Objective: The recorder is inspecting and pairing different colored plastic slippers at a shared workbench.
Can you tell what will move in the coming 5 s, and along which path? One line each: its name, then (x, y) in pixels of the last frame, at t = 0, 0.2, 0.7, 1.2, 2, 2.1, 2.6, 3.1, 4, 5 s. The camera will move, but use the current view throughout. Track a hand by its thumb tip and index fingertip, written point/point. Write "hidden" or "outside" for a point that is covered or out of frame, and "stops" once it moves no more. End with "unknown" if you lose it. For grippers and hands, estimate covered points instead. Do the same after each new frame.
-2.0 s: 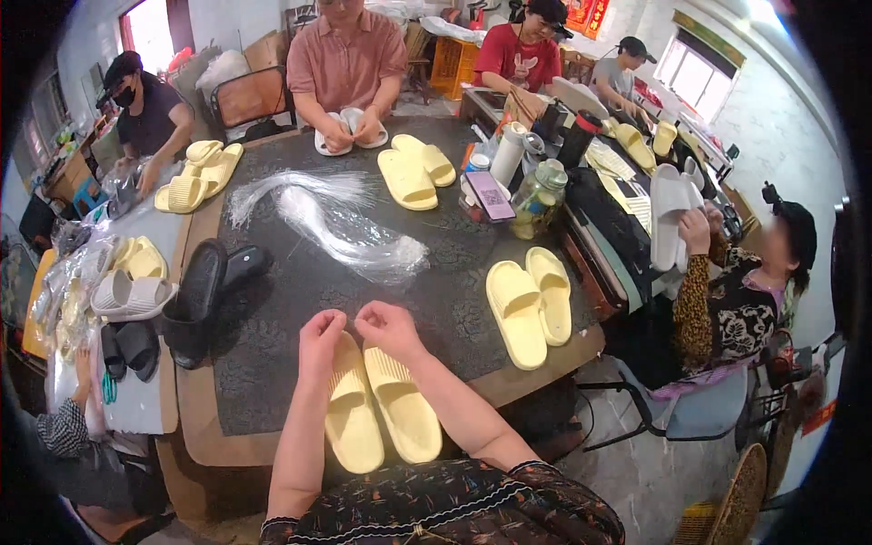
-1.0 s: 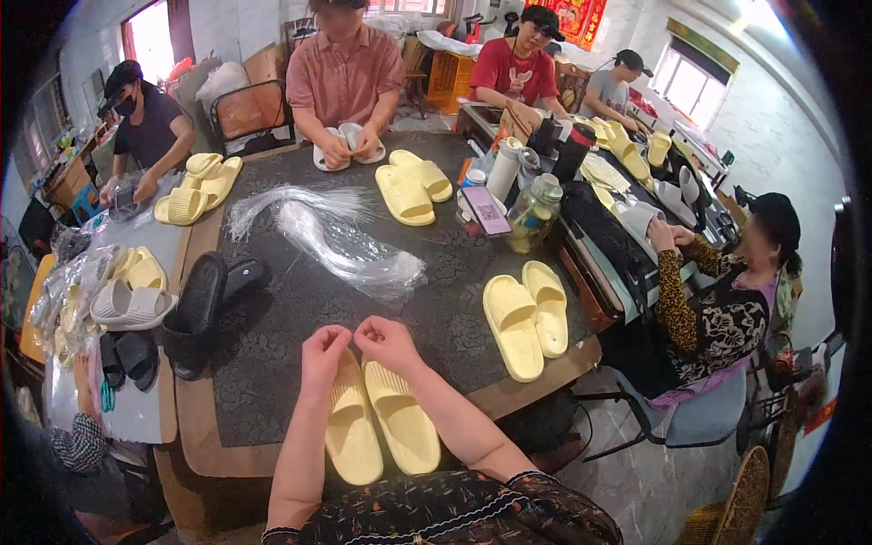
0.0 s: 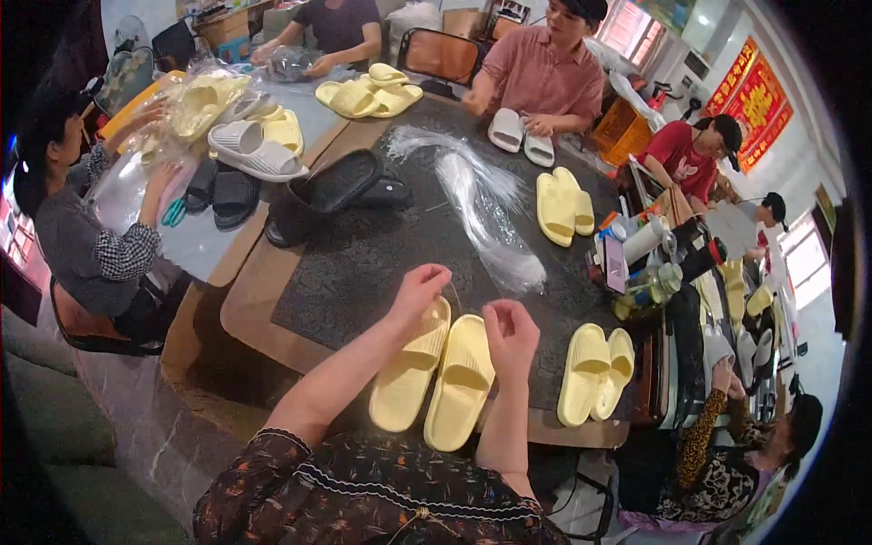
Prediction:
yellow slipper: (409, 368) (409, 368) (416, 359) (603, 373) (603, 361) stops
yellow slipper: (461, 381) (461, 381) (467, 373) (638, 388) (629, 396) stops
black slipper: (322, 195) (322, 195) (333, 201) (392, 355) (346, 335) (348, 333) (350, 336) (421, 358) (418, 348) (418, 348)
black slipper: (379, 193) (379, 193) (379, 193) (369, 247) (392, 244) (392, 244) (400, 305) (477, 366) (471, 358) (471, 358)
thin plastic tie: hidden hidden hidden (394, 295) (394, 295) (394, 295) (394, 295) (486, 366) (509, 284) (500, 287)
left hand: (449, 275)/(450, 276) (460, 271)/(451, 253) (347, 226)/(344, 195) (374, 385)/(403, 377) (340, 338)/(329, 301) (341, 337)/(324, 297) (344, 327)/(334, 296) (426, 348)/(433, 317) (460, 282)/(463, 284) (458, 292)/(457, 292)
right hand: (490, 312)/(494, 309) (452, 381)/(461, 376) (431, 367)/(450, 376) (619, 390)/(623, 395) (443, 268)/(455, 236) (425, 252)/(437, 213) (416, 309)/(439, 306) (491, 385)/(505, 393) (474, 287)/(472, 282) (474, 292)/(473, 292)

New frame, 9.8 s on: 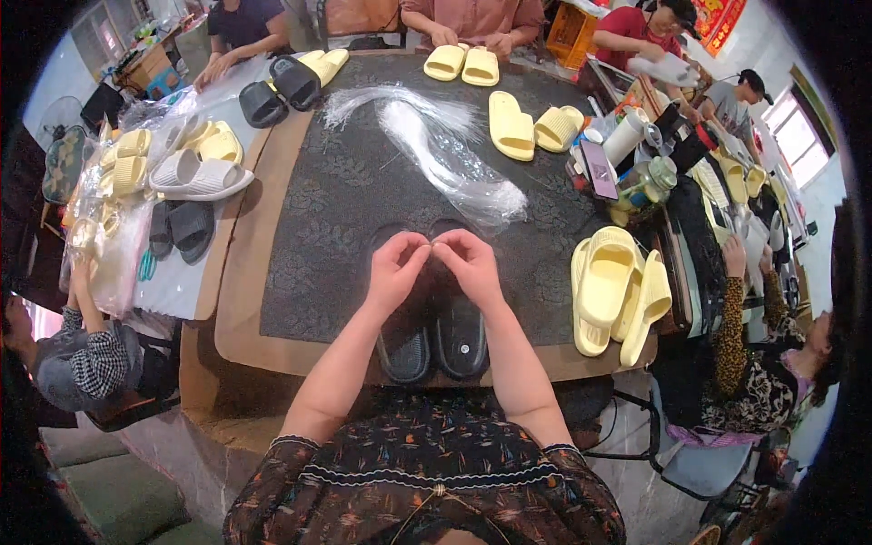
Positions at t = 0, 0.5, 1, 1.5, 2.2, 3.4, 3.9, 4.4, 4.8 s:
black slipper: (405, 315) (405, 315) (405, 315) (405, 315) (405, 315) (402, 299) (421, 311) (463, 310) (545, 285)
black slipper: (459, 311) (459, 311) (459, 311) (459, 311) (459, 311) (462, 280) (479, 286) (524, 287) (599, 272)
light grey slipper: (210, 181) (210, 181) (210, 181) (210, 181) (202, 188) (350, 322) (371, 329) (391, 325) (416, 319)
left hand: (426, 249)/(426, 248) (427, 251)/(426, 250) (428, 250)/(427, 249) (429, 250)/(429, 247) (247, 176)/(207, 158) (331, 376)/(329, 353) (355, 377)/(352, 357) (373, 373)/(372, 352) (399, 363)/(399, 338)
right hand: (439, 245)/(438, 245) (448, 239)/(447, 238) (444, 241)/(444, 239) (452, 235)/(451, 234) (449, 239)/(447, 239) (420, 290)/(441, 291) (447, 303)/(465, 298) (501, 312)/(517, 311) (576, 297)/(590, 304)

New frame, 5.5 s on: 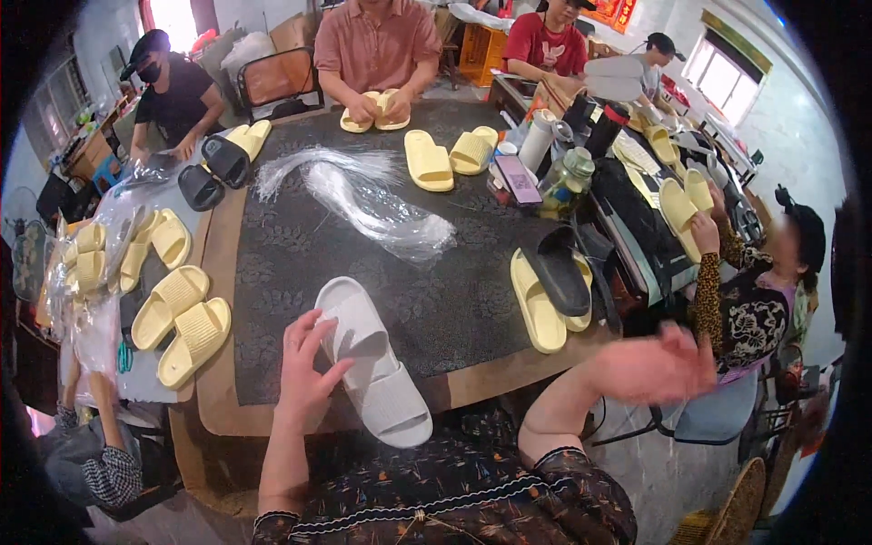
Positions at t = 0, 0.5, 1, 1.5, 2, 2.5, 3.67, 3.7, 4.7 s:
light grey slipper: (371, 361) (370, 349) (301, 356) (343, 368) (356, 365) stops
light grey slipper: hidden hidden (397, 380) (435, 348) (412, 358) stops
clear bag of plastic ties: (376, 213) (376, 213) (376, 213) (376, 213) (376, 213) (376, 213) (381, 215) (382, 215) (414, 230)
left hand: (348, 365)/(334, 327) (368, 344)/(347, 306) (285, 353)/(248, 328) (340, 368)/(327, 328) (363, 363)/(350, 318) (397, 341)/(394, 302) (389, 331)/(386, 307) stops
right hand: (671, 368)/(707, 356) (363, 410)/(364, 389) (391, 398)/(396, 388) (449, 337)/(438, 320) (411, 342)/(406, 327) (464, 249)/(466, 246) (440, 263)/(444, 264) (442, 261)/(445, 263) (518, 274)/(515, 274)

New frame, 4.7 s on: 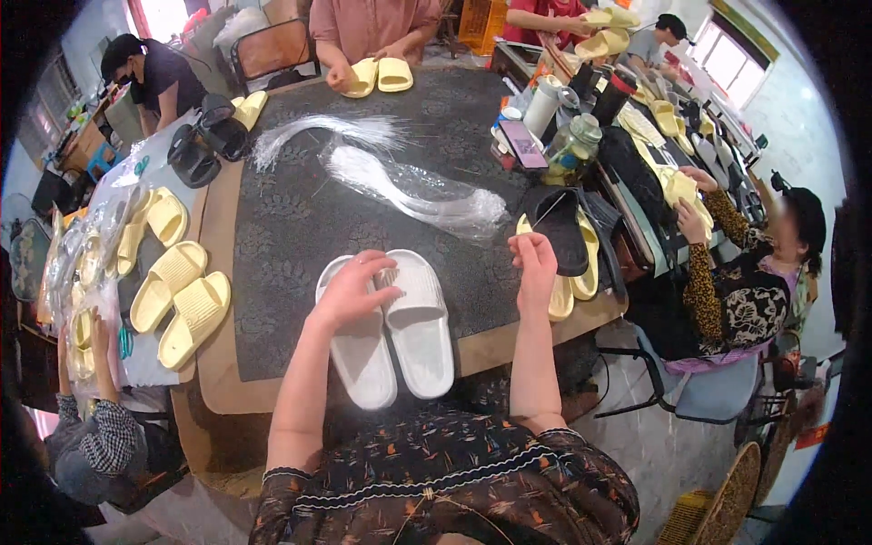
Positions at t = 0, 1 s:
clear bag of plastic ties: (416, 192) (379, 183)
thin plastic tie: (540, 218) (595, 264)
left hand: (397, 294)/(392, 267) (388, 207)/(389, 187)
right hand: (524, 237)/(521, 237) (595, 263)/(595, 268)

